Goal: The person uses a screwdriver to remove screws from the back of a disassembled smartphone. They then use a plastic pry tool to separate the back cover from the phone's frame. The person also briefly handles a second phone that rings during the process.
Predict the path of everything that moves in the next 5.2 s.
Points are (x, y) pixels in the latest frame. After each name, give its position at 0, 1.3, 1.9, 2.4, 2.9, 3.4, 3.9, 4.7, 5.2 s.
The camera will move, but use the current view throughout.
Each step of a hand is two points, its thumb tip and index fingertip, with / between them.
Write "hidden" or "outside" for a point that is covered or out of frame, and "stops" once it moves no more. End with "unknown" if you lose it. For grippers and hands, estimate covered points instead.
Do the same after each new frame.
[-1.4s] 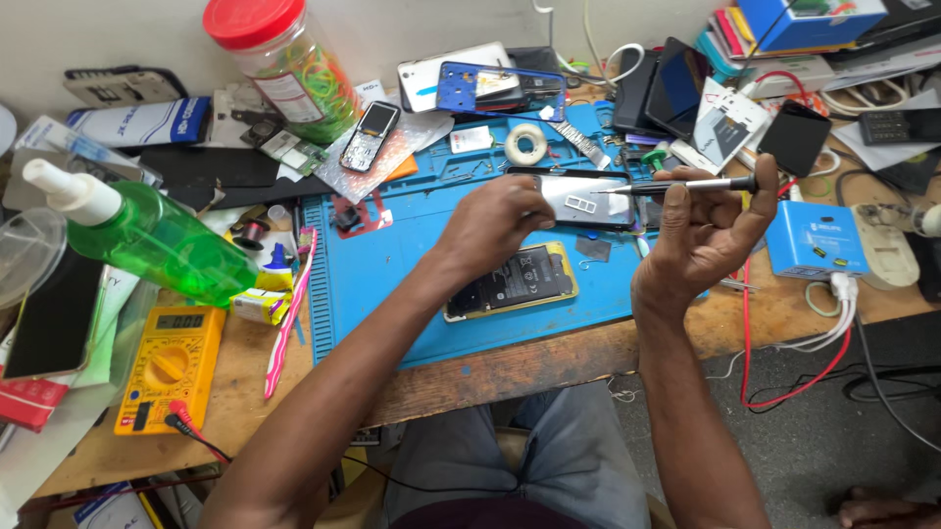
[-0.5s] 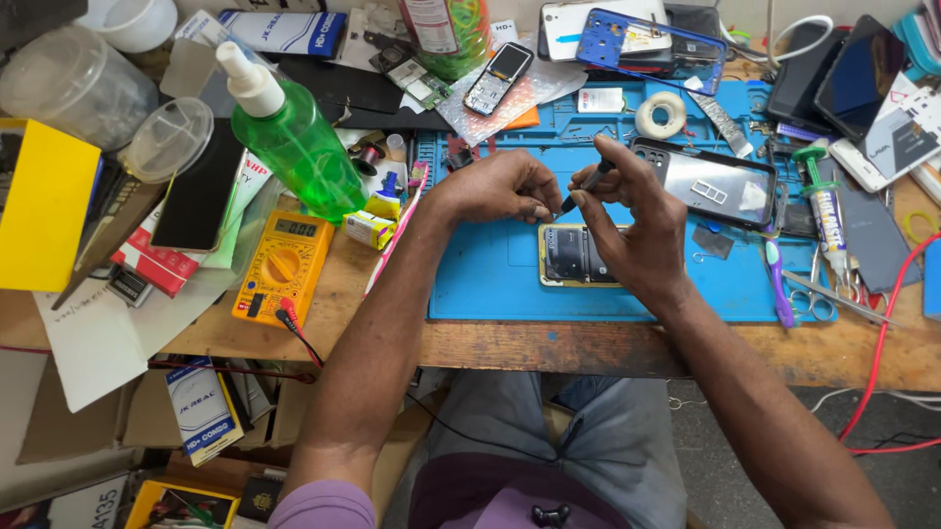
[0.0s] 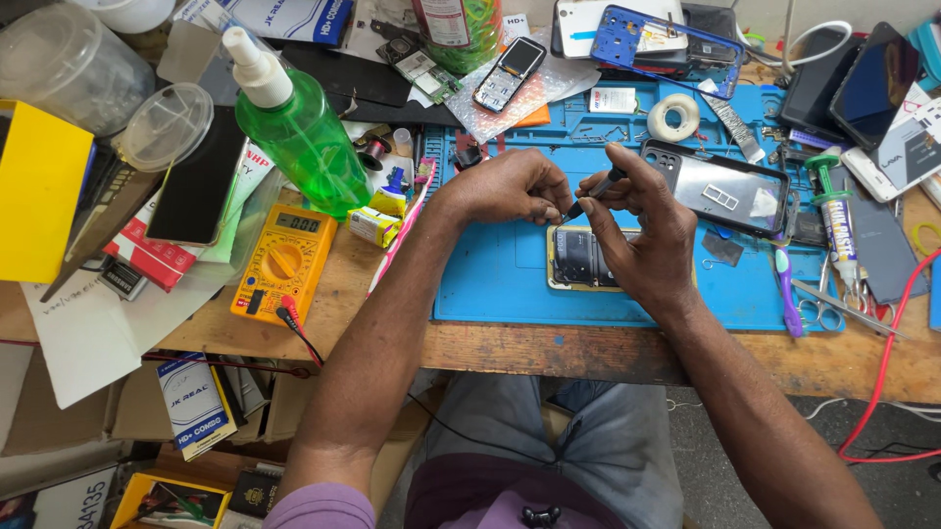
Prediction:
black and silver precision screwdriver: (593, 194) (797, 181) (623, 200) (623, 199) (624, 200) (645, 196) (713, 173) (625, 201) (631, 199)
left hand: (555, 220)/(566, 213) (629, 186)/(646, 173) (569, 230)/(579, 219) (572, 232)/(580, 220) (573, 227)/(582, 219) (579, 237)/(590, 225) (579, 226)/(578, 229) (570, 225)/(574, 221) (573, 226)/(576, 219)
right hand: (584, 201)/(611, 146) (777, 185)/(877, 152) (616, 202)/(650, 148) (616, 203)/(648, 151) (616, 222)/(645, 158) (631, 209)/(687, 142) (688, 186)/(782, 137) (615, 215)/(647, 157) (621, 212)/(658, 152)

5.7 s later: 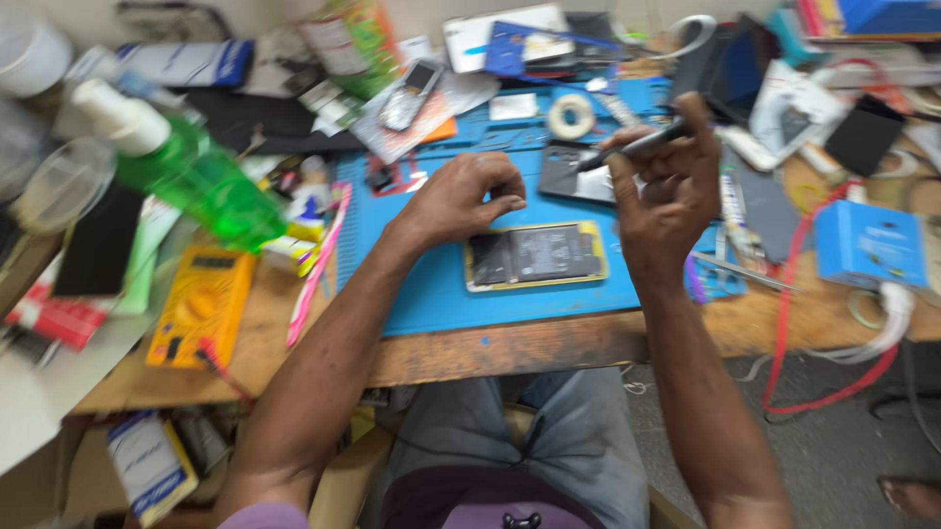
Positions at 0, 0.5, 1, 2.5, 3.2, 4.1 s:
black and silver precision screwdriver: (635, 145) (706, 136) (490, 236) (485, 238) (500, 212) (618, 234)
opened yellow smartphone with exposed battery: (535, 254) (535, 254) (517, 259) (508, 263) (504, 265) (518, 258)
left hand: (522, 209)/(516, 201) (573, 187)/(582, 182) (473, 240)/(471, 224) (475, 243)/(472, 225) (476, 227)/(474, 220) (471, 258)/(478, 225)
right hand: (612, 160)/(689, 107) (695, 136)/(792, 103) (489, 247)/(494, 192) (478, 251)/(488, 200) (492, 231)/(518, 161) (606, 252)/(609, 207)

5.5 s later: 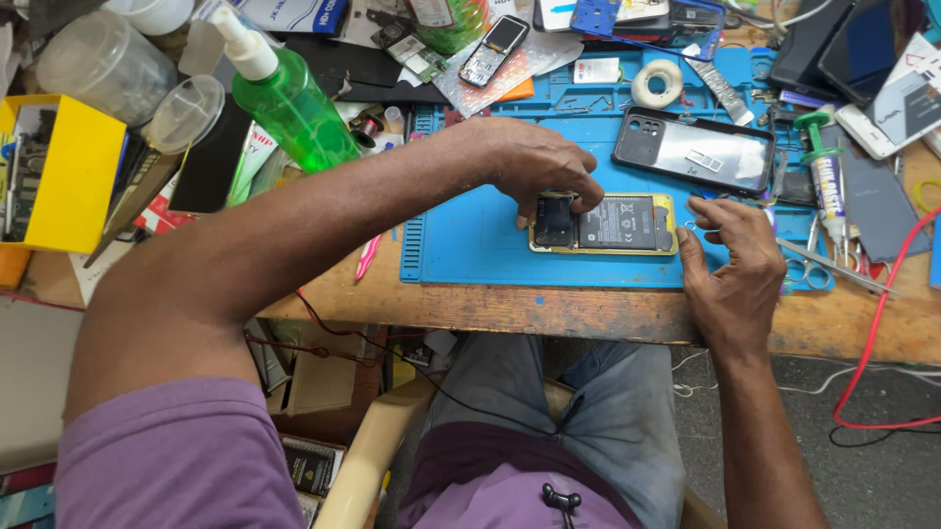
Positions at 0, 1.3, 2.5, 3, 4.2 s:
left hand: (515, 228)/(571, 212) (507, 221)/(567, 212) (532, 260)/(551, 178) (532, 227)/(544, 143) (692, 187)/(694, 112)
right hand: (680, 230)/(694, 198) (671, 232)/(689, 197) (636, 249)/(670, 183) (671, 233)/(686, 196) (762, 187)/(748, 127)

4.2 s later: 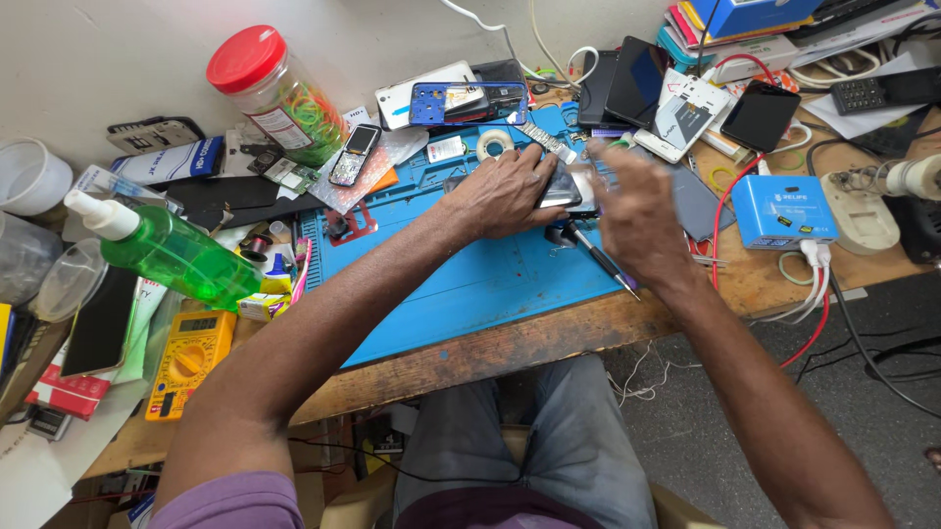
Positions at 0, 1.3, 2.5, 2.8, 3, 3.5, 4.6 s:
black and silver precision screwdriver: (600, 257) (581, 228) (536, 213) (562, 198) (562, 202) (558, 244) hidden
opened yellow smartphone with exposed battery: hidden (438, 289) (460, 275) (460, 275) (460, 275) (460, 275) (475, 234)
left hand: (565, 215)/(548, 155) (420, 330)/(403, 253) (456, 195)/(454, 158) (349, 135)/(342, 122) (344, 143)/(349, 141) (322, 142)/(328, 126) (305, 151)/(353, 120)
right hand: (613, 203)/(580, 161) (571, 238)/(604, 190) (534, 227)/(559, 165) (565, 224)/(597, 169) (568, 226)/(594, 168) (560, 261)/(551, 220) (491, 283)/(502, 203)

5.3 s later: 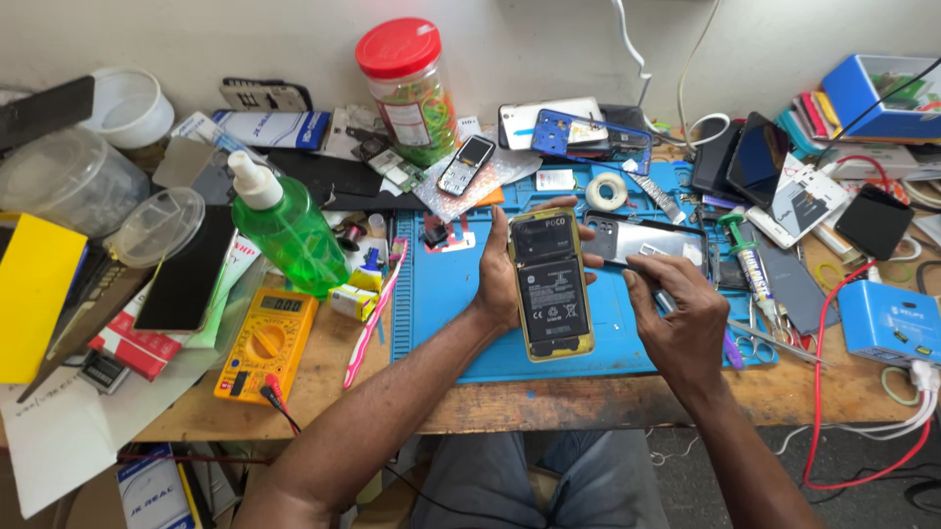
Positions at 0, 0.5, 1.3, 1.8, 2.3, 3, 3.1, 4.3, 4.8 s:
left hand: (489, 206)/(573, 199) (495, 203)/(577, 202) (520, 205)/(576, 208) (526, 207)/(581, 213) (525, 211)/(589, 217) (522, 212)/(584, 218) stops
right hand: (628, 275)/(632, 256) (654, 297)/(656, 279) (796, 322)/(788, 307) (743, 325)/(741, 314) (720, 320)/(735, 330) (724, 320)/(740, 337) (730, 314)/(734, 323) (714, 320)/(732, 334) (704, 304)/(707, 293)

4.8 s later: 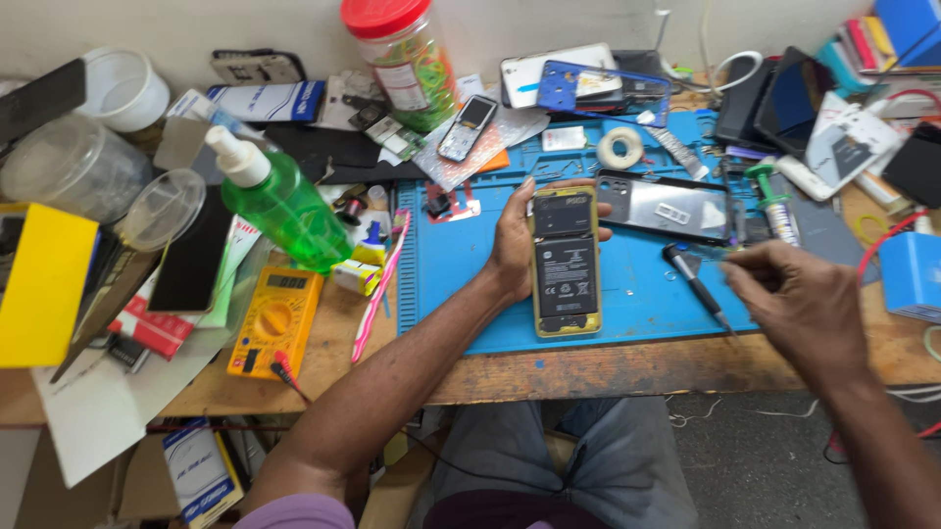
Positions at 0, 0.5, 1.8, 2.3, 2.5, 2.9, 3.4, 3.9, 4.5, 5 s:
small thin pry tool: (716, 256) (614, 231) (609, 239) (605, 240) (606, 243) (632, 234) (624, 226) (608, 208) (602, 205) (610, 205)
right hand: (728, 271)/(733, 260) (627, 246)/(627, 227) (619, 248)/(608, 235) (627, 249)/(614, 239) (620, 249)/(608, 238) (648, 244)/(640, 228) (644, 239)/(648, 225) (622, 208)/(628, 193) (606, 210)/(614, 201) (627, 205)/(623, 199)

